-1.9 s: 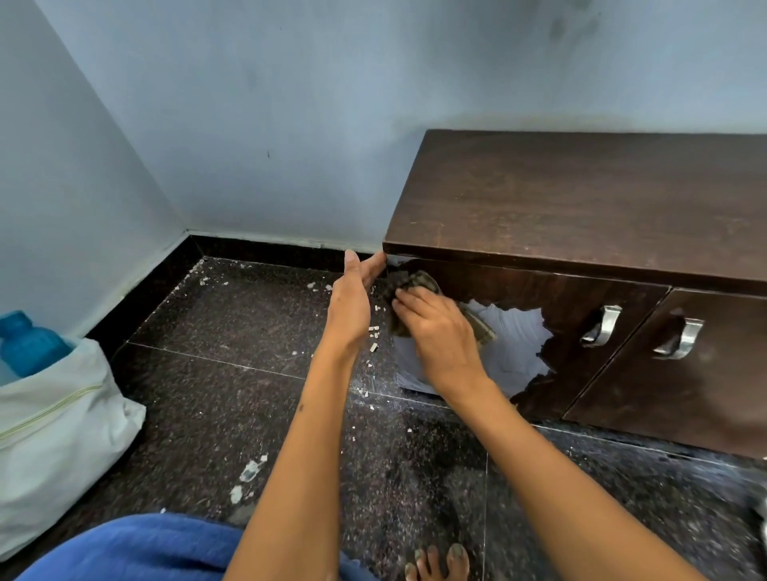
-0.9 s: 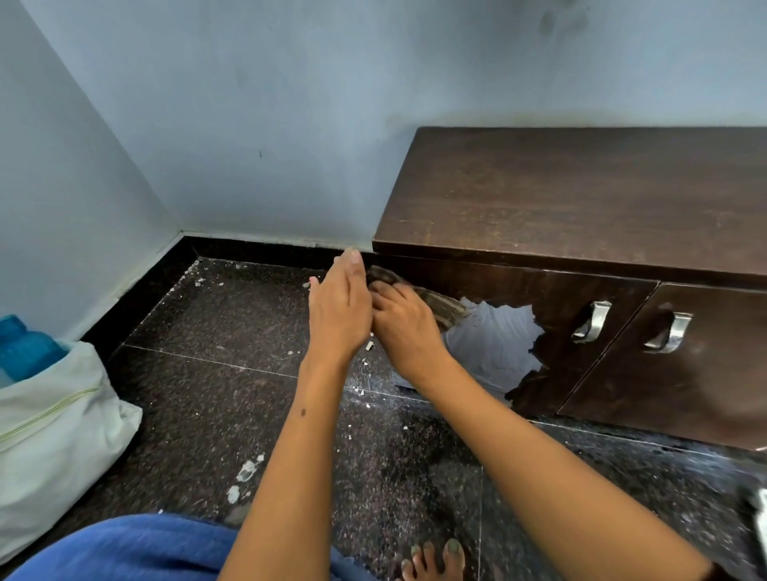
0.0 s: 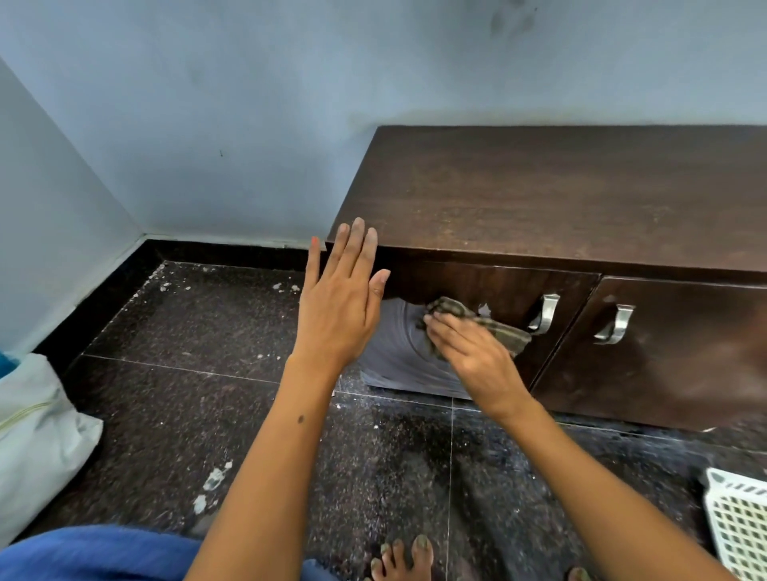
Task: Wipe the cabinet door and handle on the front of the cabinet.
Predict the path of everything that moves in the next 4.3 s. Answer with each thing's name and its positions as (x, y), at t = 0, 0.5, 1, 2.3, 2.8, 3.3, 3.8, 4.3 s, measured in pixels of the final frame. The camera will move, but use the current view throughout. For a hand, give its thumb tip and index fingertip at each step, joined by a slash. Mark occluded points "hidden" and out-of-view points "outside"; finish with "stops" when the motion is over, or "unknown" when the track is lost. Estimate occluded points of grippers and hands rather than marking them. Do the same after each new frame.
striped olive rag: (471, 321) (499, 319) (476, 317) (471, 318) (491, 348) (478, 335) (451, 312) (448, 319)
left hand: (380, 268)/(368, 227) (406, 290)/(385, 240) (404, 294)/(380, 242) (420, 324)/(402, 276) (420, 323)/(403, 274) (420, 323)/(401, 274) (412, 323)/(394, 276) (356, 304)/(339, 263)
right hand: (453, 348)/(437, 326) (502, 338)/(485, 322) (493, 324)/(476, 298) (483, 340)/(471, 315) (496, 382)/(489, 348) (484, 364)/(478, 334) (442, 341)/(437, 314) (436, 352)/(425, 322)

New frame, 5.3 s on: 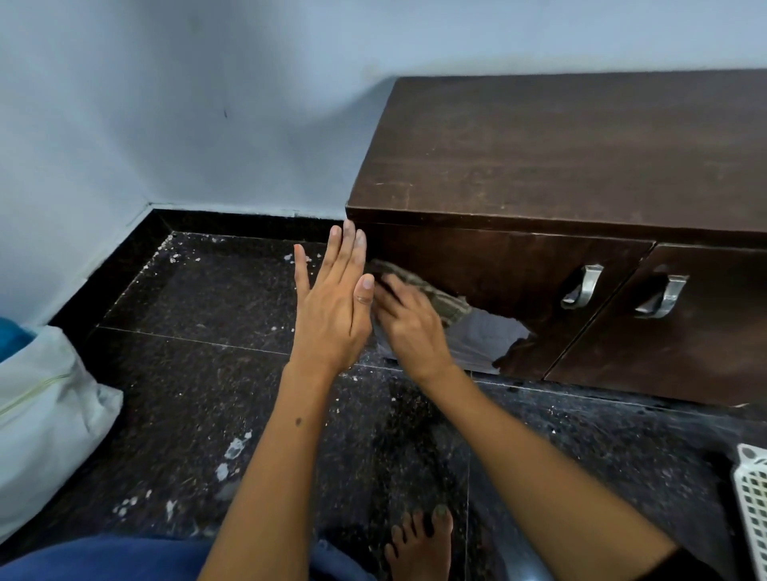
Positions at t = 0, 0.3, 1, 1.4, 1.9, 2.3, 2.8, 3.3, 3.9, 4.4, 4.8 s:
striped olive rag: (424, 291) (415, 275) (450, 323) (480, 324) (522, 332) (535, 338) (541, 343) (535, 332) (518, 405) (488, 356) (465, 352)
left hand: (366, 270)/(359, 229) (362, 266)/(357, 227) (386, 278)/(367, 238) (417, 303)/(398, 261) (451, 307)/(420, 263) (458, 310)/(428, 266) (460, 307)/(428, 264) (460, 308)/(428, 265) (463, 307)/(430, 264) (459, 307)/(429, 266) (449, 312)/(424, 267)
right hand: (378, 311)/(371, 295) (376, 291)/(371, 272) (419, 364)/(410, 344) (442, 359)/(434, 341) (491, 362)/(483, 340) (506, 368)/(499, 349) (527, 365)/(516, 347) (544, 349)/(533, 327) (536, 394)/(520, 382) (493, 347)/(496, 344) (485, 347)/(479, 342)

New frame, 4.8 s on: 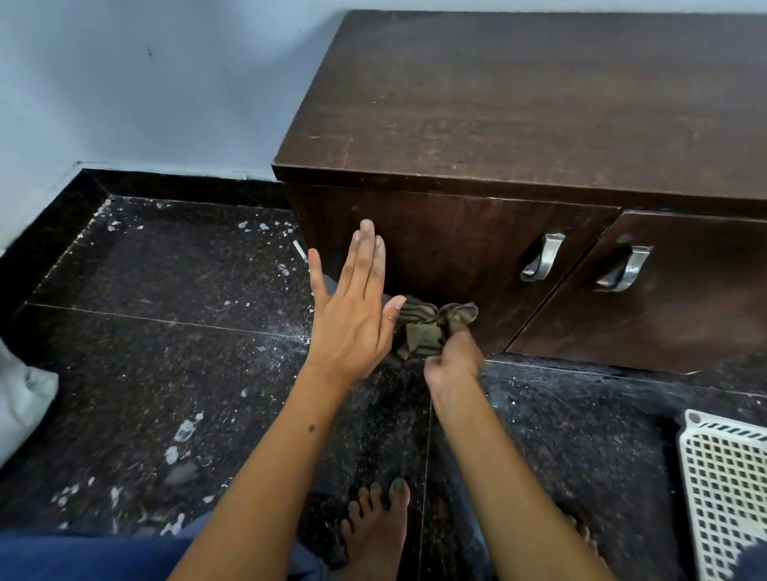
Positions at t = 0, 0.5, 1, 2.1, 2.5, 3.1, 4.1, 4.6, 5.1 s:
striped olive rag: (424, 328) (427, 332) (451, 346) (423, 341) (426, 307) (423, 320) (387, 287) (367, 285) (367, 289)
left hand: (399, 288)/(373, 238) (389, 288)/(370, 238) (383, 288)/(361, 238) (375, 288)/(356, 239) (347, 285)/(325, 239) (339, 282)/(321, 238) (310, 274)/(304, 235) (302, 269)/(308, 234) (258, 263)/(264, 230)
right hand: (444, 322)/(438, 317) (446, 328)/(443, 330) (463, 345)/(464, 346) (440, 332)/(437, 333) (418, 333)/(418, 310) (423, 348)/(415, 328) (381, 314)/(372, 293) (348, 304)/(340, 290) (332, 309)/(326, 299)

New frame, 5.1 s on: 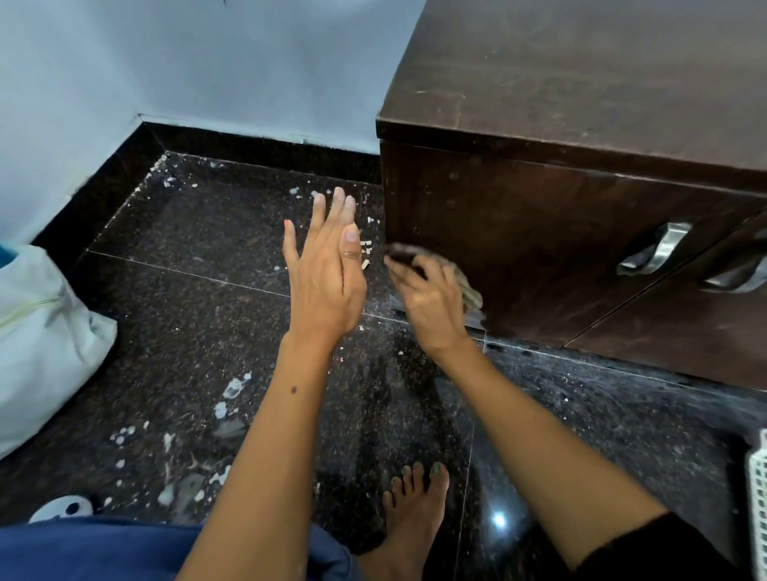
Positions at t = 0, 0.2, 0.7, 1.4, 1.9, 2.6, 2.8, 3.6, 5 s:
striped olive rag: (436, 266) (424, 283) (457, 318) (457, 325) (469, 316) (486, 320) (537, 338) (447, 243) (583, 300)
left hand: (345, 227)/(347, 193) (339, 225)/(341, 193) (376, 237)/(377, 205) (393, 244)/(388, 208) (440, 273)/(418, 225) (461, 282)/(439, 231) (451, 282)/(430, 233) (423, 259)/(387, 212) (604, 308)/(576, 251)
right hand: (398, 283)/(392, 272) (409, 304)/(400, 292) (420, 337)/(419, 333) (419, 344)/(420, 339) (435, 345)/(432, 336) (456, 343)/(446, 330) (512, 364)/(507, 356) (411, 268)/(399, 264) (553, 337)/(582, 295)

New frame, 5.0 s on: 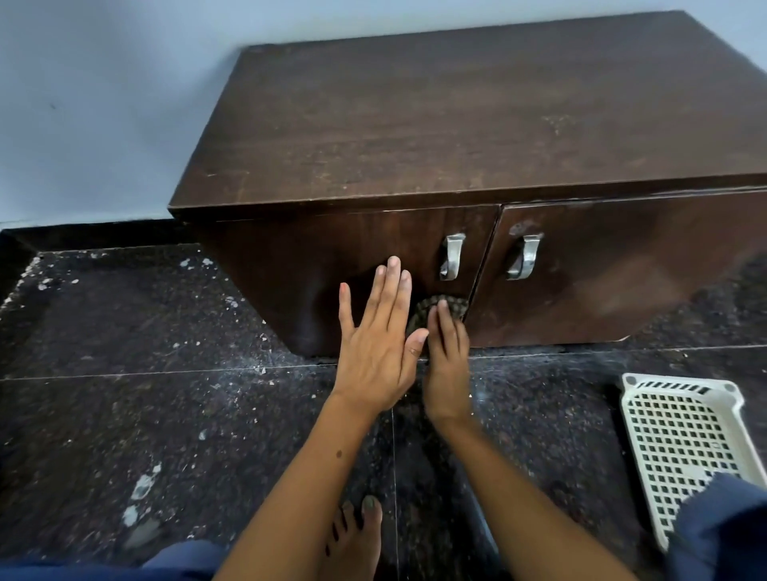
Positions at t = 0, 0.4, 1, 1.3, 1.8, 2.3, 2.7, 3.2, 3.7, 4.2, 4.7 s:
striped olive rag: (439, 308) (468, 338) (593, 201) (518, 239) (518, 293) (566, 253) (591, 240) (665, 236) (715, 221) (708, 217) (559, 323)
left hand: (422, 319)/(400, 273) (426, 322)/(403, 274) (429, 316)/(404, 264) (452, 313)/(426, 259) (481, 314)/(456, 256) (485, 313)/(463, 256) stops
right hand: (427, 347)/(434, 305) (482, 345)/(482, 319) (597, 215)/(615, 183) (528, 287)/(521, 237) (515, 326)/(518, 290) (556, 294)/(565, 245) (571, 264)/(604, 220) (645, 272)/(698, 222) (705, 250)/outside (701, 254)/(766, 192) (581, 318)/(588, 318)

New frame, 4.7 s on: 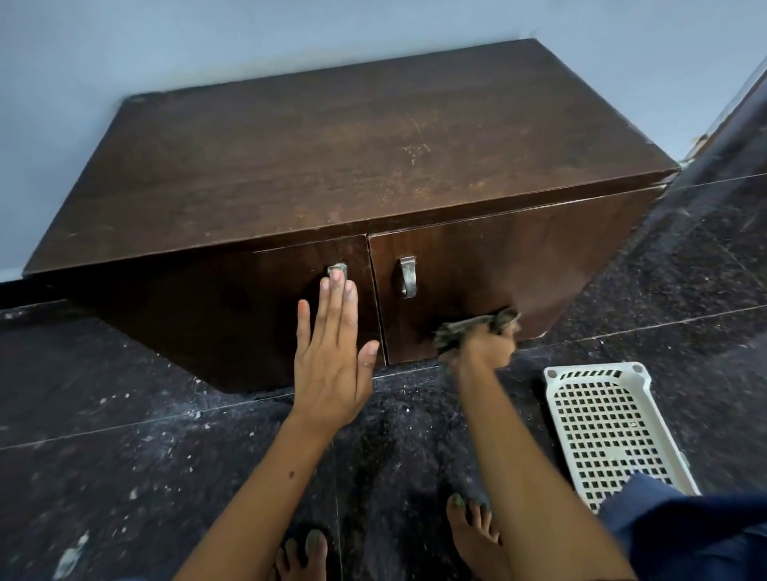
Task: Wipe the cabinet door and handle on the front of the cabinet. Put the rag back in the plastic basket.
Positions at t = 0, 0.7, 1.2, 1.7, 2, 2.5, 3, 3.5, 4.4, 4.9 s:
striped olive rag: (472, 329) (539, 312) (348, 385) (336, 363) (332, 369) (362, 359) (358, 340) (407, 265) (622, 415) (621, 460)
left hand: (371, 330)/(346, 280) (374, 332)/(348, 282) (290, 369)/(272, 347) (319, 337)/(332, 334) (324, 320)/(345, 310) (326, 323)/(358, 321) (302, 249)/(361, 265) (423, 248)/(411, 224) (624, 396)/(615, 386) (600, 427)/(604, 417)
right hand: (488, 323)/(498, 322) (543, 318)/(558, 302) (352, 373)/(337, 363) (331, 312)/(316, 325) (314, 304)/(319, 336) (368, 277)/(382, 314) (334, 288)/(335, 302) (402, 150)/(371, 152) (632, 439)/(628, 433) (640, 495)/(640, 497)

